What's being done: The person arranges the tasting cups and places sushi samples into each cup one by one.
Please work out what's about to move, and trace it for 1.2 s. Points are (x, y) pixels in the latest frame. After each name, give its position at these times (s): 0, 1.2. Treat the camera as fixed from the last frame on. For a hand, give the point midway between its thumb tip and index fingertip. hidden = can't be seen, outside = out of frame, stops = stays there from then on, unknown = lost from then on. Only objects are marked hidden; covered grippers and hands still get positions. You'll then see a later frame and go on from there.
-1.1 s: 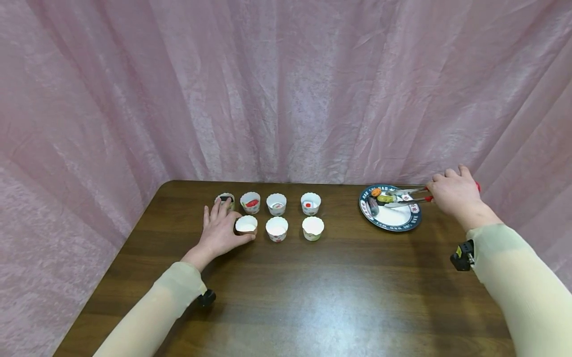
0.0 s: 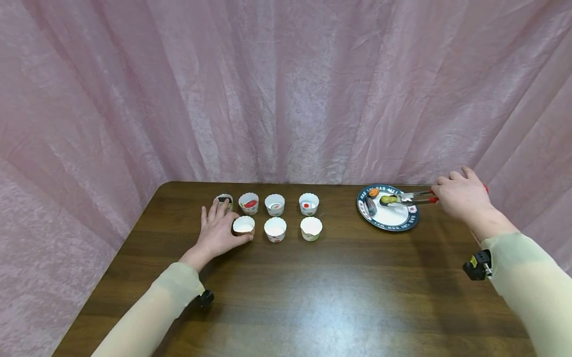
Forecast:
metal tongs with red handles: (427, 197) (355, 188)
yellow-green sushi piece: (389, 199) (315, 197)
right hand: (435, 195) (361, 181)

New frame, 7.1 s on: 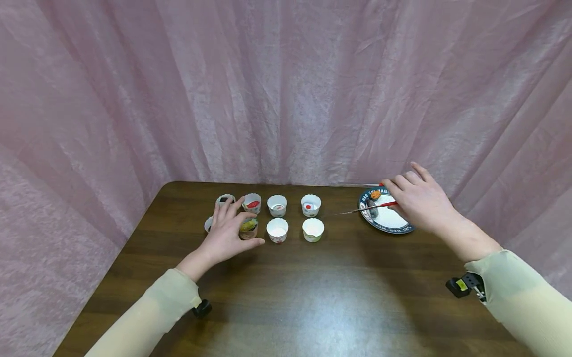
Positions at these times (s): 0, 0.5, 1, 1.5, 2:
metal tongs with red handles: (390, 195) (413, 197) (421, 195) (421, 188) (415, 183)
left hand: (257, 229) (267, 228) (273, 228) stops
right hand: (384, 193) (410, 198) (418, 195) (419, 187) (415, 178)

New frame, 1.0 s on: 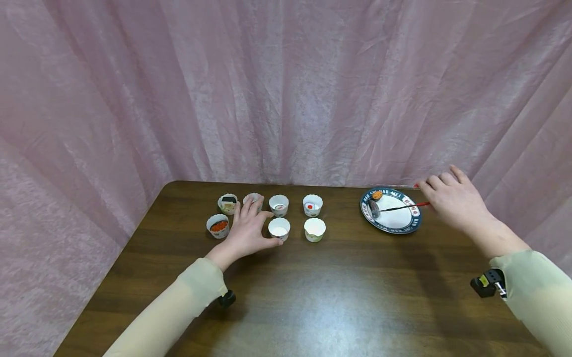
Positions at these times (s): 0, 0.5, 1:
metal tongs with red handles: (423, 195) (423, 189) (416, 183)
right hand: (420, 195) (420, 188) (417, 178)

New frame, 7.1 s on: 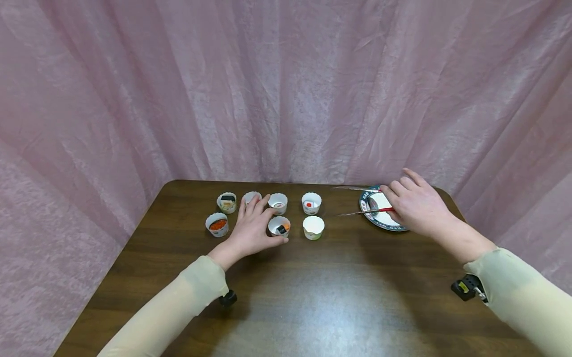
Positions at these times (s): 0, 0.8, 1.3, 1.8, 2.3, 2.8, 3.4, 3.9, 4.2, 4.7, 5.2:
metal tongs with red handles: (388, 200) (414, 202) (422, 206) (414, 215) (406, 222) (409, 220) (413, 213) (411, 208) (405, 205) (382, 207) (355, 204)
silver-gray fish sushi piece: (373, 205) (373, 205) (373, 205) (373, 205) (372, 205) (373, 202) (371, 202) (368, 200) (359, 202) (336, 213) (319, 220)
left hand: (281, 224) (292, 224) (302, 227) (307, 227) (308, 228) (309, 229) stops
right hand: (383, 198) (411, 202) (424, 211) (413, 224) (403, 228) (410, 229) (418, 219) (417, 209) (410, 205) (388, 202) (358, 196)

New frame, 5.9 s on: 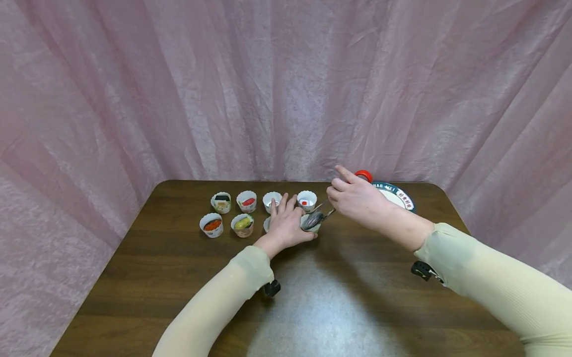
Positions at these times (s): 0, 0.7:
metal tongs with red handles: (336, 201) (349, 198)
right hand: (334, 195) (349, 189)

